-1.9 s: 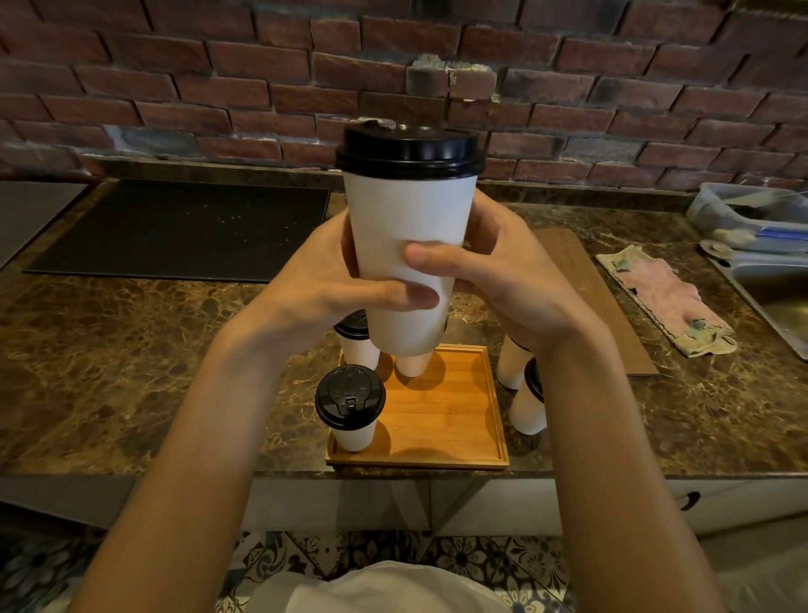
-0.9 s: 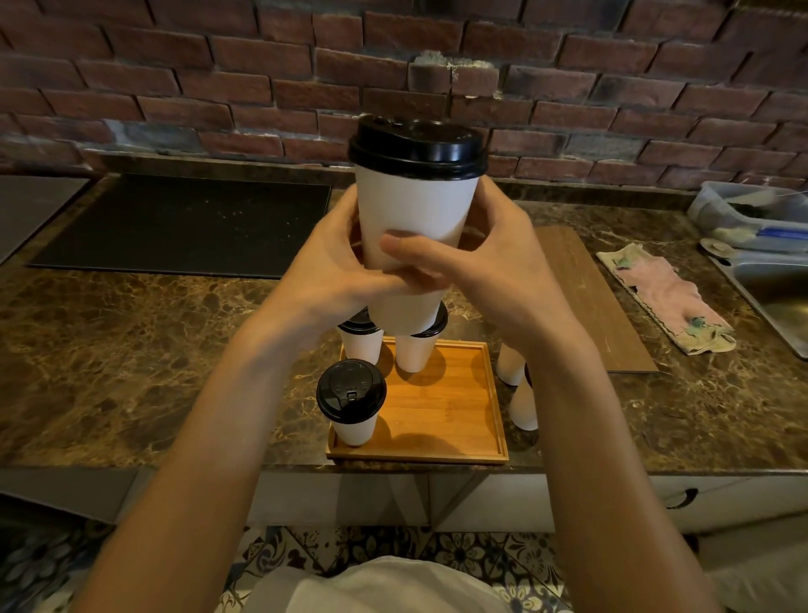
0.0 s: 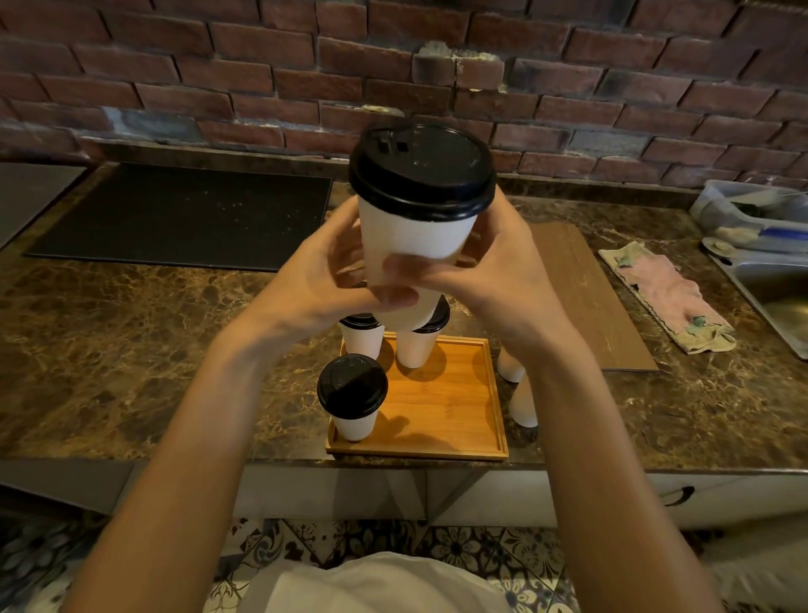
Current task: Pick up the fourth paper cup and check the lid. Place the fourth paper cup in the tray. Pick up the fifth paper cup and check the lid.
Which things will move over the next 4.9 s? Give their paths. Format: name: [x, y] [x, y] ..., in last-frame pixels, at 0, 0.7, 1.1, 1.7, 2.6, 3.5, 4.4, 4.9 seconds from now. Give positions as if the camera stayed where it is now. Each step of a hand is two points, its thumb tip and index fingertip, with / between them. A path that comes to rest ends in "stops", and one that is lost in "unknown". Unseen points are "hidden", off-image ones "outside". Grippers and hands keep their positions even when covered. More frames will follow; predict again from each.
white paper cup with black lid: [417, 227] [455, 319] [439, 369] [422, 379] stops
white paper cup with black lid: [510, 364] [510, 364] [510, 364] [510, 364] [510, 364] [526, 218] [454, 254] [497, 193]
left hand: [404, 301]/[397, 204] [315, 357]/[294, 327] [310, 398]/[276, 370] [310, 396]/[276, 370] [310, 395]/[279, 370] [307, 391]/[280, 371] [458, 345]/[479, 262] [508, 269]/[444, 187]
right hand: [392, 268]/[427, 175] [421, 351]/[470, 292] [409, 388]/[454, 339] [392, 395]/[437, 350] [495, 337]/[529, 284] [517, 258]/[533, 186] [464, 304]/[381, 183] [397, 99]/[425, 115]

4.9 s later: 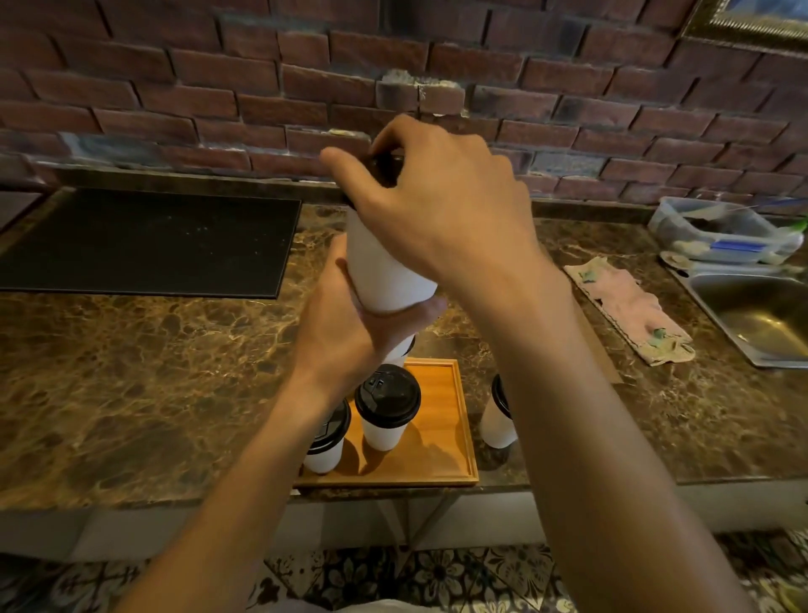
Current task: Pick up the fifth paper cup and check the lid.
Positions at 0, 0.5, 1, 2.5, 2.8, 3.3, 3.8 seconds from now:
white paper cup with black lid: [389, 259] [431, 250] [409, 238] [398, 238] [401, 234] [409, 235] [419, 242]
left hand: [448, 306]/[386, 224] [441, 356]/[467, 253] [448, 300]/[419, 212] [441, 302]/[430, 235] [444, 303]/[416, 209] [457, 313]/[416, 213] [426, 249]/[400, 212]
right hand: [323, 145]/[362, 155] [381, 152]/[332, 98] [313, 88]/[345, 121] [327, 107]/[309, 115] [344, 96]/[315, 91] [461, 185]/[502, 135] [359, 256]/[438, 209]

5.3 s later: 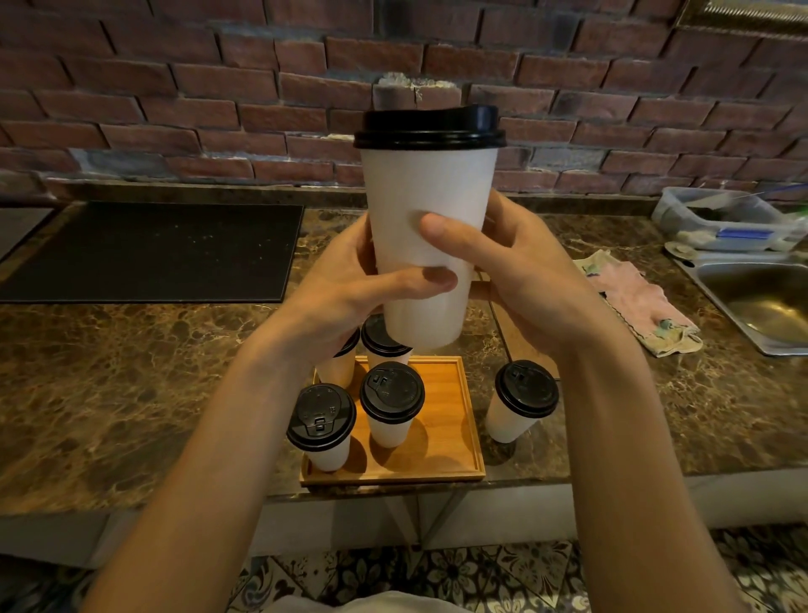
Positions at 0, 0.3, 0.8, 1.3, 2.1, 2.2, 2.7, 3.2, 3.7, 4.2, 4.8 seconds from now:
white paper cup with black lid: [428, 225] [426, 211] [427, 213] [419, 233] [408, 220] [409, 219] [413, 235] [410, 237] [413, 219] [409, 239] [414, 218]
left hand: [439, 284]/[432, 214] [440, 276]/[419, 200] [440, 278]/[414, 190] [446, 317]/[429, 222] [438, 299]/[399, 185] [437, 296]/[398, 185] [437, 318]/[417, 215] [425, 310]/[417, 219] [435, 291]/[404, 184] [420, 309]/[421, 214] [425, 288]/[401, 183]
right hand: [426, 228]/[423, 190] [405, 228]/[424, 178] [378, 229]/[441, 174] [395, 269]/[413, 200] [363, 260]/[425, 171] [356, 256]/[431, 168] [384, 263]/[416, 187] [389, 270]/[408, 195] [368, 226]/[435, 164] [397, 261]/[402, 191] [377, 233]/[421, 160]

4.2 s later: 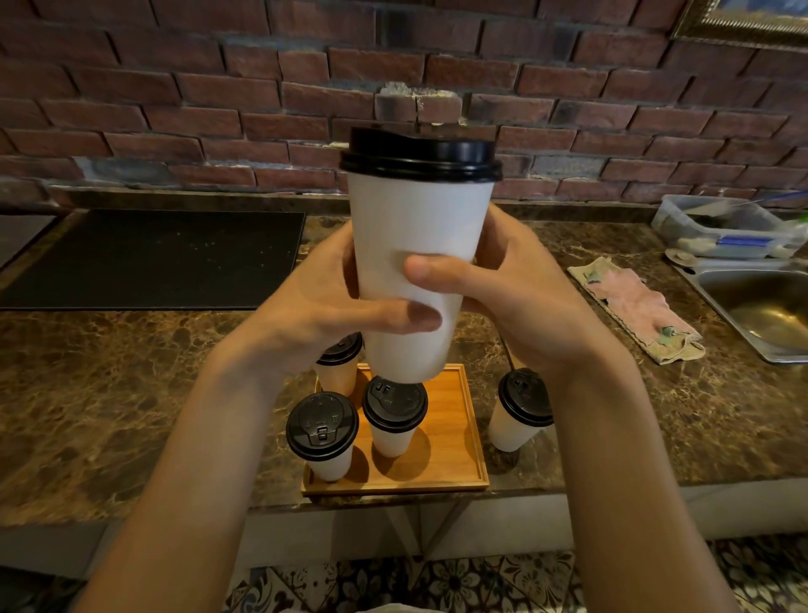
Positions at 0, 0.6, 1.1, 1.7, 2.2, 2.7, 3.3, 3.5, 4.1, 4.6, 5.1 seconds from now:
white paper cup with black lid: [415, 249] [419, 228] [413, 235] [421, 250] [418, 230] [418, 251] [414, 236] [410, 231] [411, 239] [418, 236] [424, 226]
left hand: [427, 319]/[427, 224] [431, 297]/[406, 193] [447, 315]/[423, 206] [446, 322]/[425, 217] [439, 292]/[412, 190] [435, 312]/[430, 219] [429, 293]/[406, 202] [428, 285]/[400, 195] [429, 298]/[420, 213] [437, 293]/[413, 200] [448, 287]/[411, 183]
right hand: [404, 271]/[408, 201] [384, 243]/[426, 171] [386, 253]/[423, 178] [387, 271]/[418, 190] [378, 237]/[440, 167] [407, 267]/[417, 201] [382, 247]/[425, 179] [367, 241]/[432, 177] [396, 256]/[415, 181] [388, 260]/[422, 183] [390, 240]/[438, 170]

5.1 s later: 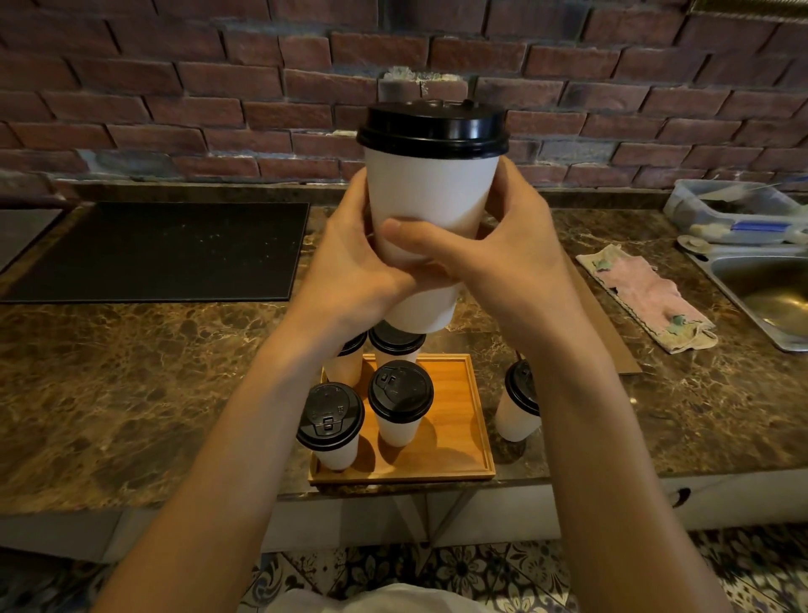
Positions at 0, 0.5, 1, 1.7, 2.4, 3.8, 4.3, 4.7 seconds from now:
white paper cup with black lid: [428, 212] [431, 240] [419, 219] [431, 220] [428, 212] [414, 222] [427, 227] [429, 223]
left hand: [453, 276]/[414, 167] [451, 308]/[432, 196] [448, 276]/[401, 167] [454, 294]/[427, 185] [449, 279]/[406, 174] [440, 284]/[402, 181] [453, 295]/[417, 182] [454, 285]/[407, 174]
right hand: [393, 226]/[442, 154] [422, 268]/[422, 195] [379, 235]/[434, 164] [420, 236]/[428, 172] [392, 233]/[435, 165] [375, 239]/[435, 169] [413, 255]/[430, 176] [408, 246]/[431, 175]

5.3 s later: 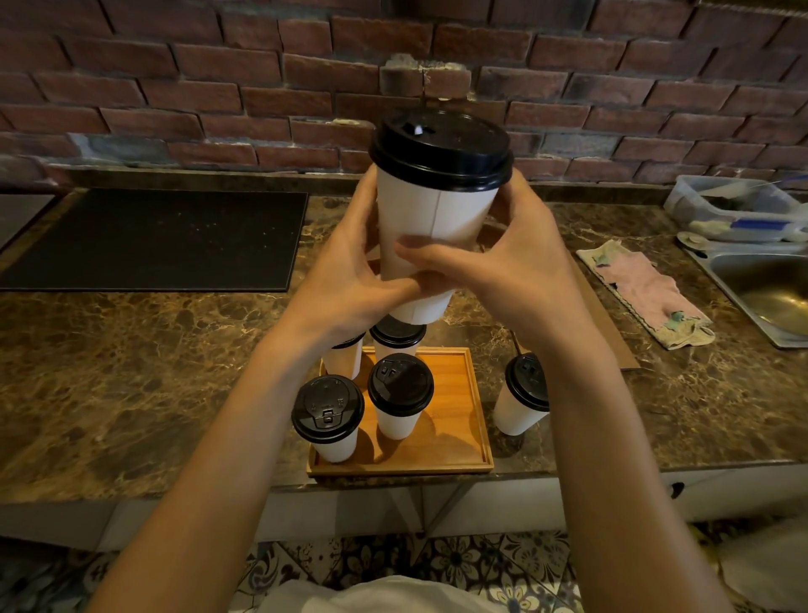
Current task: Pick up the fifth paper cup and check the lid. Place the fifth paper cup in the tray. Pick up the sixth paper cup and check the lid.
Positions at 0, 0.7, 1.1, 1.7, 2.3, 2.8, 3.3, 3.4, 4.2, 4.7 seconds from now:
white paper cup with black lid: [432, 215] [482, 303] [466, 334] [457, 342] stops
white paper cup with black lid: [521, 394] [521, 394] [521, 394] [521, 394] [521, 394] [532, 388] [531, 354] [515, 327] [329, 220] [354, 196]
left hand: [448, 281]/[400, 164] [270, 363]/[254, 344] [288, 405]/[259, 382] [293, 411]/[260, 375] [292, 412]/[263, 376] [299, 417]/[265, 380] [290, 411]/[261, 382] [287, 408]/[260, 384] [376, 297]/[344, 211] [413, 273]/[339, 165]
right hand: [402, 245]/[456, 159] [447, 329]/[507, 281] [433, 347]/[488, 315] [428, 357]/[472, 326] [472, 438]/[504, 424] [487, 389]/[551, 383] [486, 359]/[554, 340] [469, 342]/[538, 311] [276, 253]/[329, 153] [266, 37]/[307, 75]

